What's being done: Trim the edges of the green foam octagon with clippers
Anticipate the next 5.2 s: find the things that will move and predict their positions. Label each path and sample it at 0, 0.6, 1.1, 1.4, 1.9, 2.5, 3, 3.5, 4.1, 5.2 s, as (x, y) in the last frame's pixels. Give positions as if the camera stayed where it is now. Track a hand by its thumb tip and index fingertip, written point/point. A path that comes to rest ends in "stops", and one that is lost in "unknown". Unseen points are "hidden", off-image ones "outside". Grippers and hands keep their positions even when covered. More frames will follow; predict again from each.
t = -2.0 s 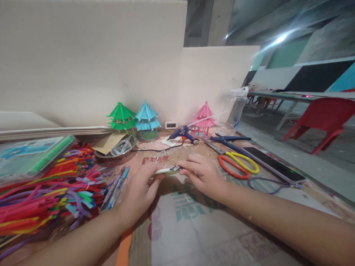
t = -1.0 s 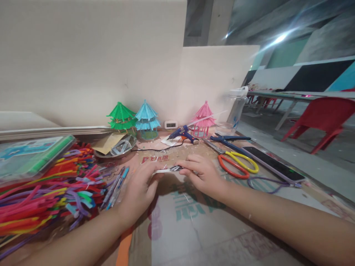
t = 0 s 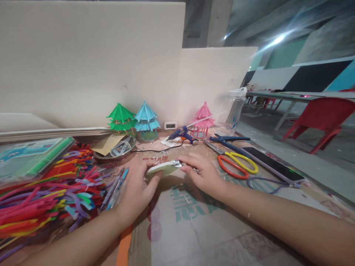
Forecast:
small metal clippers: (181, 164) (181, 166) (179, 167) (179, 167) (179, 166) (178, 168) (178, 169) (179, 167) (176, 171) (176, 169)
left hand: (158, 171)/(159, 168) (156, 169)/(159, 167) (151, 173)/(158, 168) (152, 172)/(159, 168) (153, 171)/(159, 168) (153, 174)/(160, 171) (155, 174)/(161, 171) (157, 173)/(161, 171) (155, 177)/(163, 174) (159, 174)/(163, 172)
right hand: (181, 166)/(174, 160) (182, 169)/(173, 161) (180, 168)/(174, 164) (181, 168)/(174, 164) (181, 168)/(175, 165) (180, 169)/(174, 165) stops

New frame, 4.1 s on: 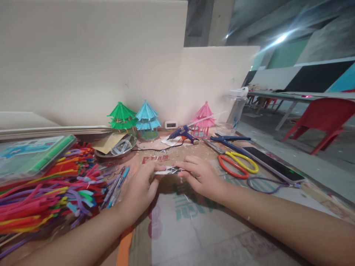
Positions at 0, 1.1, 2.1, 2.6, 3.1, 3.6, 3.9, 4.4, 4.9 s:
small metal clippers: (177, 170) (177, 168) (182, 163) (183, 161) (179, 164) (179, 164) (179, 164) (179, 166) (178, 167)
left hand: (155, 176)/(163, 172) (159, 173)/(163, 171) (158, 167)/(159, 165) (159, 168)/(162, 167) (160, 171)/(164, 169) (160, 172)/(164, 170) (160, 172)/(164, 171) stops
right hand: (179, 171)/(172, 168) (180, 170)/(172, 165) (179, 166)/(176, 159) (180, 165)/(176, 158) (181, 167)/(175, 160) (181, 167)/(174, 161) stops

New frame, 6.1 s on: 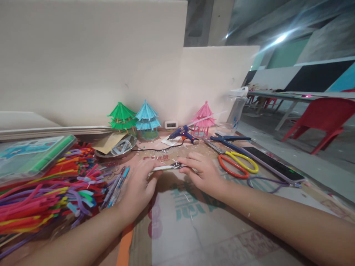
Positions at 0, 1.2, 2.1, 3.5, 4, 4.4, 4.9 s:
green and white foam octagon: (165, 168) (164, 167) (164, 167) (156, 164) (156, 165) (161, 165) (164, 174)
small metal clippers: (179, 166) (180, 164) (182, 161) hidden (213, 152) (186, 157) (185, 167)
left hand: (158, 171)/(164, 170) (159, 170)/(164, 169) (159, 169)/(163, 167) (151, 158)/(151, 157) (151, 158)/(151, 157) (155, 164)/(154, 163) (161, 170)/(161, 164)

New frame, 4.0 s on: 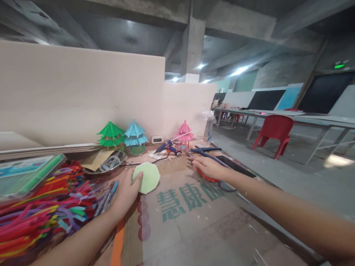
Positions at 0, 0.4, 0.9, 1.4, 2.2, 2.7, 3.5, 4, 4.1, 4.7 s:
green and white foam octagon: (146, 178) (151, 177) (153, 185) (153, 178) stops
small metal clippers: (192, 163) (170, 168) (171, 178) (168, 169) (165, 175) stops
left hand: (142, 172)/(141, 171) (145, 177)/(145, 176) (151, 182)/(151, 177) (143, 182)/(151, 176) (140, 186)/(152, 177) (140, 187)/(152, 178) (142, 185)/(154, 178) (141, 186)/(154, 178) stops
right hand: (189, 163)/(194, 172) (169, 172)/(168, 181) (162, 180)/(162, 182) (170, 171)/(163, 168) (166, 177)/(162, 174) stops

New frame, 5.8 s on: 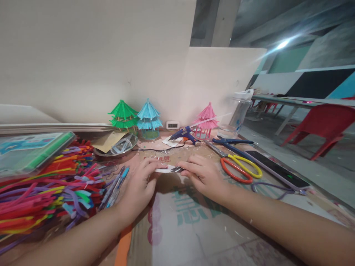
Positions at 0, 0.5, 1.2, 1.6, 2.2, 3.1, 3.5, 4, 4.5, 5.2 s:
small metal clippers: (179, 169) (179, 169) (179, 170) (179, 169) (178, 170) (177, 172) (177, 172) (178, 170) (178, 170) (189, 165)
left hand: (151, 175)/(167, 170) (150, 176)/(166, 169) (153, 175)/(167, 169) (154, 175)/(168, 170) (155, 174)/(168, 169) (158, 174)/(171, 170) (158, 174)/(172, 170) (157, 173)/(170, 169) (158, 172)/(169, 168) (164, 170)/(164, 166)

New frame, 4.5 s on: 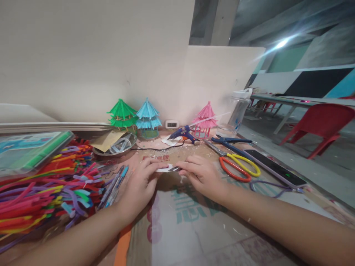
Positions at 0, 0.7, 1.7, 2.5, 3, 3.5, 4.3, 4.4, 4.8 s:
small metal clippers: (177, 169) (188, 164) (179, 167) (179, 169) (179, 166) (177, 170) stops
left hand: (157, 171)/(169, 167) (163, 169)/(163, 165) (149, 172)/(165, 163) (149, 172)/(165, 164) (149, 172)/(165, 163) (153, 170)/(167, 165) stops

